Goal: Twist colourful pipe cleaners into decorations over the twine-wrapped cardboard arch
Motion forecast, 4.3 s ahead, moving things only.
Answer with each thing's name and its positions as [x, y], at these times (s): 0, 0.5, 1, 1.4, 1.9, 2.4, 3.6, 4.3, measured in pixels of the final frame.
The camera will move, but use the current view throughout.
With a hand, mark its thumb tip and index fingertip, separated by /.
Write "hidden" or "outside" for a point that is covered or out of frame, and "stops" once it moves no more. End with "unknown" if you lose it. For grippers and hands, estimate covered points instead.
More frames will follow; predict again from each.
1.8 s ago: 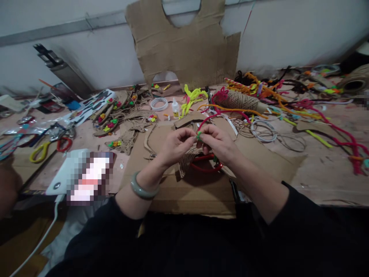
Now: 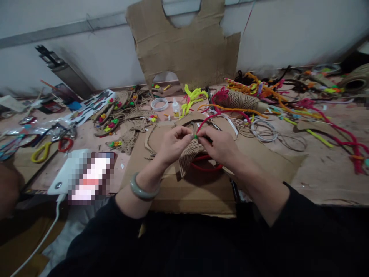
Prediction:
green pipe cleaner: [195, 137] [203, 144] [202, 143] [204, 144] [206, 144] [195, 132] [196, 137] [197, 132]
left hand: [195, 135]/[192, 137] [198, 135]/[193, 135] [189, 129]/[185, 129] [195, 133]/[191, 133] [195, 132]/[191, 133] [197, 132]/[192, 134] [196, 136]/[193, 137] [199, 135]/[193, 136]

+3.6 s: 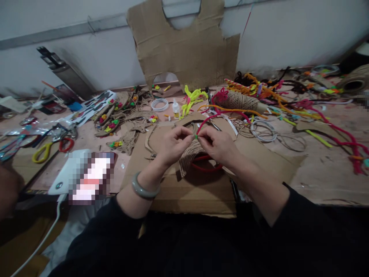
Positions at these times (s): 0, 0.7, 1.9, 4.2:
right hand: [199, 139]/[199, 142] [200, 135]/[199, 139] [196, 138]/[199, 144] [251, 106]/[256, 100]

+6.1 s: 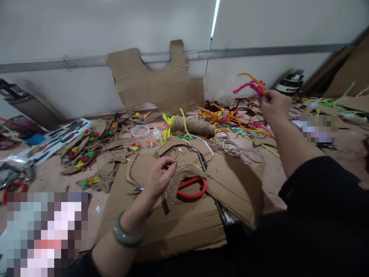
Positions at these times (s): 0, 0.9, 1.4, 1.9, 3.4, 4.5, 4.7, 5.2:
long yellow pipe cleaner: hidden hidden hidden [233, 103] [171, 167] [175, 140] [175, 136] [176, 137]
twine-wrapped cardboard arch: [183, 173] [183, 173] [183, 173] [183, 173] [183, 173] [182, 158] [192, 143] [185, 165]
left hand: [176, 164]/[176, 166] [175, 165]/[176, 167] [176, 165]/[177, 167] [176, 165]/[177, 167] [162, 149]/[164, 156] [126, 140]/[139, 141] [127, 140]/[138, 140] [123, 140]/[137, 143]

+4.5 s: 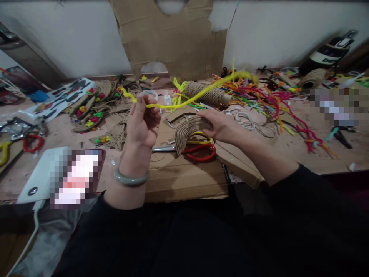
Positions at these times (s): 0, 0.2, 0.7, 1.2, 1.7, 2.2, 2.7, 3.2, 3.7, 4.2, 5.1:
long yellow pipe cleaner: [193, 99] [195, 93] [195, 94] [237, 125] [236, 123] [224, 121] [220, 131] [218, 129] [213, 118] [227, 116] [231, 112]
twine-wrapped cardboard arch: [193, 125] [205, 111] [196, 132] [186, 143] [186, 143] [186, 143] [186, 143] [186, 143] [186, 143] [188, 144] [191, 143]
left hand: [142, 91]/[154, 96] [142, 91]/[153, 95] [138, 90]/[152, 98] [190, 116]/[190, 121] [176, 114]/[177, 118] [173, 112]/[171, 115] [192, 121]/[189, 121] [191, 124]/[187, 126] [177, 117]/[178, 126] [196, 144]/[198, 137] [199, 149]/[199, 140]
right hand: [203, 131]/[194, 118] [216, 117]/[211, 105] [210, 131]/[206, 123] [206, 124]/[202, 128] [205, 121]/[204, 127] [217, 115]/[212, 120] [192, 122]/[186, 120] [194, 122]/[191, 126] [197, 110]/[196, 113] [204, 107]/[204, 109] [200, 108]/[202, 108]

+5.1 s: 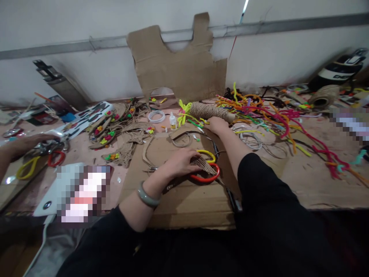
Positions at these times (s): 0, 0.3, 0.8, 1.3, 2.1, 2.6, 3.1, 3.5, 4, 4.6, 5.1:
green pipe cleaner: [196, 123] [196, 123] [196, 123] [196, 123] [199, 121] [201, 118] [214, 137] [221, 142] stops
long spool of jute twine: [212, 112] [212, 112] [212, 112] [212, 112] [212, 112] [212, 112] [212, 112] [212, 112] [204, 108] [212, 113] [212, 113]
twine-wrapped cardboard arch: [194, 163] [195, 162] [195, 162] [195, 161] [196, 162] [186, 158] [190, 159] [202, 168] [195, 168] stops
short neon yellow pipe cleaner: [195, 118] [197, 116] hidden hidden hidden hidden hidden [190, 124] [190, 124] [196, 112] [187, 135]
left hand: [202, 170]/[203, 160] [202, 168]/[202, 159] [202, 168]/[202, 159] [202, 168]/[202, 159] [196, 154]/[198, 152] [188, 159]/[190, 144] [193, 160]/[195, 148] [200, 168]/[203, 156] [199, 163]/[201, 155] [190, 144]/[192, 144] [173, 128]/[172, 128]
right hand: [204, 127]/[207, 126] [210, 121]/[210, 122] [202, 122]/[204, 125] [196, 126]/[204, 127] [209, 117]/[206, 116] [213, 114]/[208, 112] [228, 127]/[227, 128] [233, 126]/[236, 125] [205, 113]/[208, 101] [205, 119]/[207, 125] [202, 143]/[204, 149]

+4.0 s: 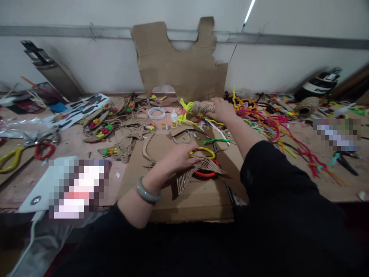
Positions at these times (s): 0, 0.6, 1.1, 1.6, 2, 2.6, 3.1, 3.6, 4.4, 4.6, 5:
long spool of jute twine: [206, 108] [215, 112] stops
short neon yellow pipe cleaner: [189, 122] [198, 111] [190, 132] [191, 132] [193, 135] [193, 138] [193, 140] [193, 142] [195, 140] [198, 147] [200, 151]
left hand: [201, 159]/[202, 152] [193, 141]/[194, 142] [180, 124]/[177, 124] [192, 133]/[189, 134] [187, 138]/[191, 139] [192, 139]/[193, 140] [190, 140]/[192, 142] [192, 143]/[195, 145] [199, 138]/[197, 144] [196, 140]/[194, 142] [193, 146]/[193, 149]
right hand: [206, 113]/[209, 102] [207, 118]/[208, 124] [204, 141]/[206, 146] [194, 135]/[188, 136] [199, 133]/[194, 135] [198, 140]/[194, 142] [198, 141]/[194, 143] [197, 142]/[193, 144] [197, 142]/[194, 144] [197, 142]/[193, 145] [196, 145]/[197, 152]

